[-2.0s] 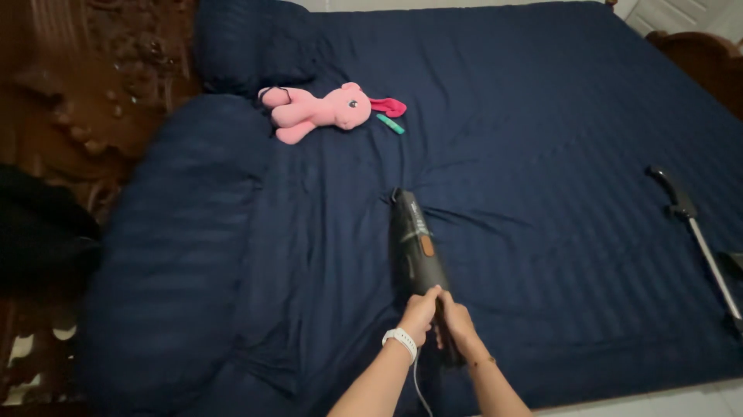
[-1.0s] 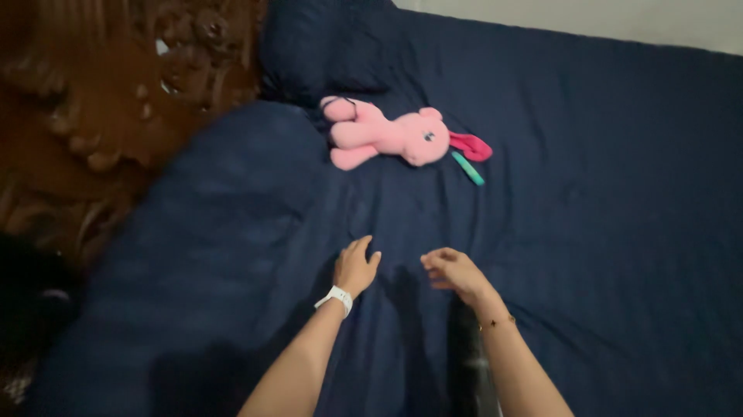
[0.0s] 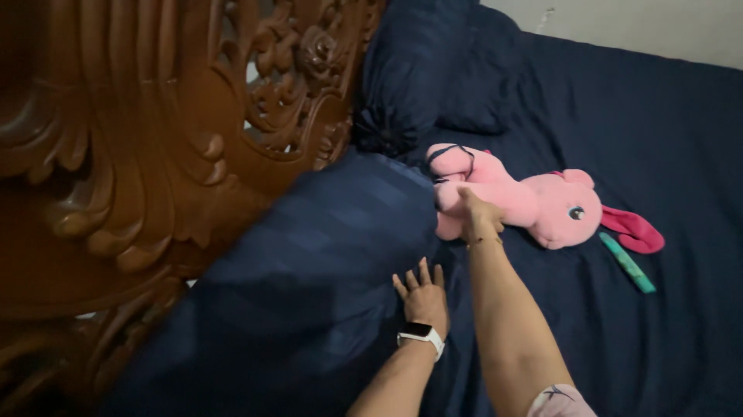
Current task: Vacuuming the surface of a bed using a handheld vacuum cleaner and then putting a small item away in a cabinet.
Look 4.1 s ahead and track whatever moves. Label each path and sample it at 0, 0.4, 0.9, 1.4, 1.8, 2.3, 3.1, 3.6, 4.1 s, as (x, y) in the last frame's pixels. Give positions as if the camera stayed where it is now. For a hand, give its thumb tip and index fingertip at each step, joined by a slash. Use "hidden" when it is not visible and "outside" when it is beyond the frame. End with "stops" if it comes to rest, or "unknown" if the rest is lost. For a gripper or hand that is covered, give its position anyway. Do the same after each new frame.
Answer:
pink plush pony: (517, 203) (569, 213) (650, 325) (742, 330) (742, 410) (742, 410) (741, 379) (716, 352) (648, 167)
navy striped pillow: (290, 295) (290, 295) (290, 295) (290, 295) (307, 321) (301, 318) (364, 277) stops
left hand: (435, 289)/(435, 264) (427, 299)/(429, 271) (419, 310)/(421, 285) (418, 289)/(414, 254) (369, 279)/(326, 235) (326, 239)/(307, 223) (469, 376)/(474, 306) outside/(473, 406) outside
right hand: (462, 183)/(466, 199) (574, 230)/(569, 225) (685, 345)/(708, 347) (693, 313)/(713, 298) (415, 314)/(445, 316) (444, 298)/(448, 304) (625, 307)/(719, 340) (708, 330)/outside (716, 256)/(720, 241)

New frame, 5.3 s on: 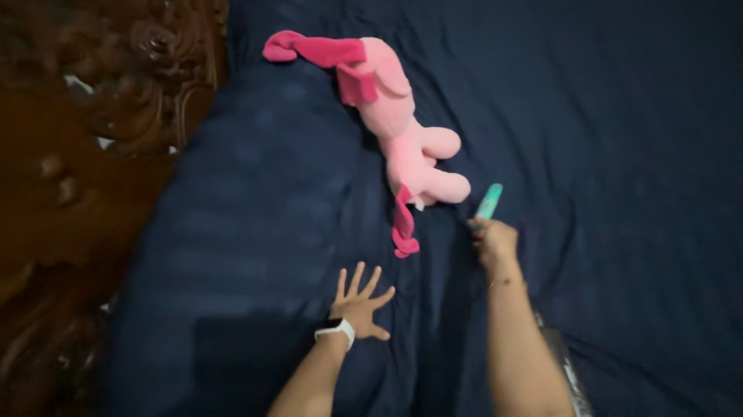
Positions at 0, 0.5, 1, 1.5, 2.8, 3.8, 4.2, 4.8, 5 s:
small teal tube: (488, 205) (501, 386) outside hidden hidden hidden hidden outside outside
left hand: (386, 340)/(392, 289) (478, 363)/(482, 369) outside unknown
right hand: (478, 218)/(473, 221) (483, 406)/(474, 397) outside unknown

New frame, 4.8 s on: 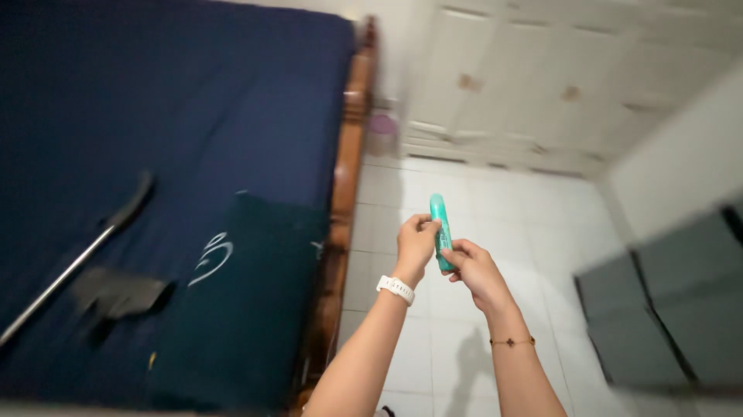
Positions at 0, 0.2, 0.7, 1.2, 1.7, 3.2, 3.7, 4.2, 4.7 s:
small teal tube: (442, 233) (414, 194) (366, 137) (385, 94) (365, 72) (314, 38) (319, 37) (318, 31) (335, 26)
left hand: (437, 221)/(434, 219) (408, 184)/(401, 179) (364, 136)/(357, 140) (359, 100)/(362, 104) (346, 79)/(349, 81) (298, 47)/(295, 45) (303, 42)/(296, 42) (299, 40)/(296, 39) (314, 26)/(308, 28)
right hand: (447, 250)/(441, 252) (424, 206)/(419, 208) (385, 139)/(384, 139) (395, 87)/(394, 87) (379, 55)/(377, 60) (327, 29)/(324, 29) (327, 27)/(326, 31) (329, 18)/(327, 20) (346, 21)/(346, 20)

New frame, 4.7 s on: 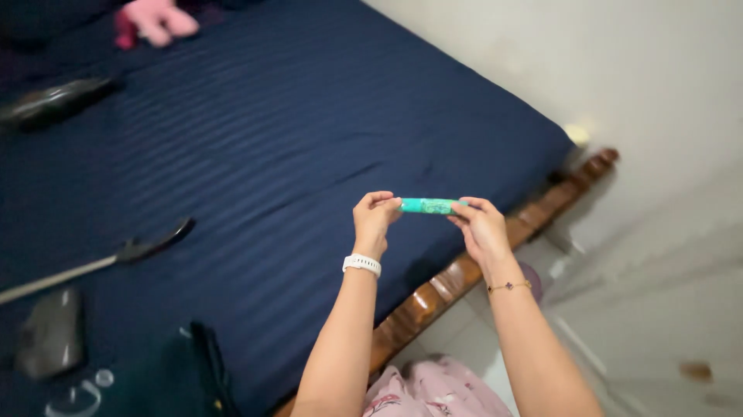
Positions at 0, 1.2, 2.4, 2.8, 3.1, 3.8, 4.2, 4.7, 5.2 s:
small teal tube: (433, 206) outside hidden hidden hidden hidden hidden hidden hidden
left hand: (398, 199)/(392, 193) outside unknown
right hand: (457, 205)/(460, 199) outside unknown

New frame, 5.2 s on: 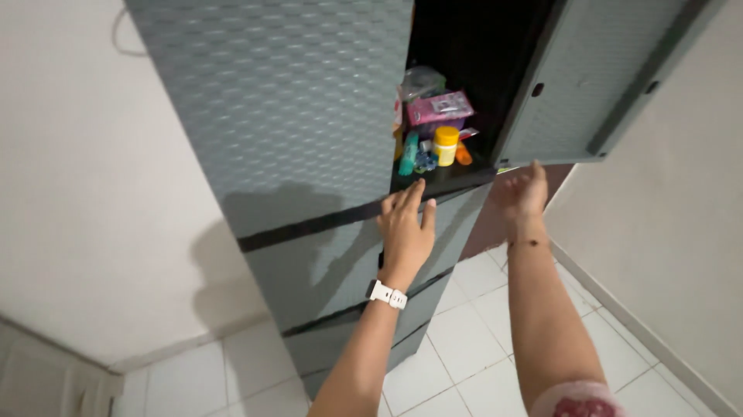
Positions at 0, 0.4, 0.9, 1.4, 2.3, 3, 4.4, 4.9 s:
gray woven-pattern cabinet door: (609, 75) (619, 86) (571, 103) (475, 87) (303, 69) hidden hidden hidden
left hand: (432, 204)/(422, 181) (448, 215)/(440, 193) (478, 214)/(481, 178) (425, 209)/(405, 170) (448, 159)/(419, 128) outside unknown
right hand: (536, 160)/(520, 164) (591, 188)/(540, 171) (568, 229)/(575, 210) (400, 221)/(417, 179) (513, 192)/(532, 134) outside unknown

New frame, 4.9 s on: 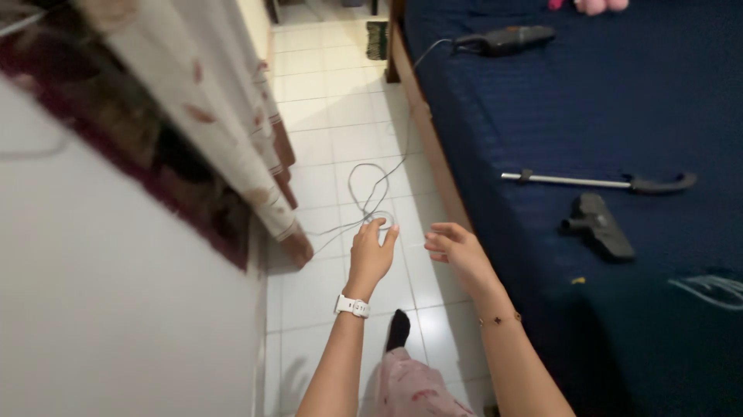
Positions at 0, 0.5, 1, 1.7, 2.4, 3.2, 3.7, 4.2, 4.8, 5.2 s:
black handheld vacuum cleaner: (509, 42) (509, 42) (509, 42) (518, 48) (523, 25) outside outside (542, 7) outside (540, 1)
left hand: (396, 227)/(384, 221) (426, 132)/(415, 131) (432, 57)/(424, 59) (456, 21)/(450, 24) (476, 4)/(471, 9) outside/(469, 25) (516, 5)/(515, 23) (531, 14)/(527, 32) outside/(541, 20) (536, 4)/(533, 18)
right hand: (434, 236)/(431, 228) (445, 134)/(443, 133) (453, 64)/(451, 66) (499, 61)/(492, 71) (503, 40)/(498, 50) (467, 16)/(470, 20) (497, 7)/(498, 13) (521, 27)/(518, 32) (530, 13)/(525, 23) (520, 18)/(517, 28)

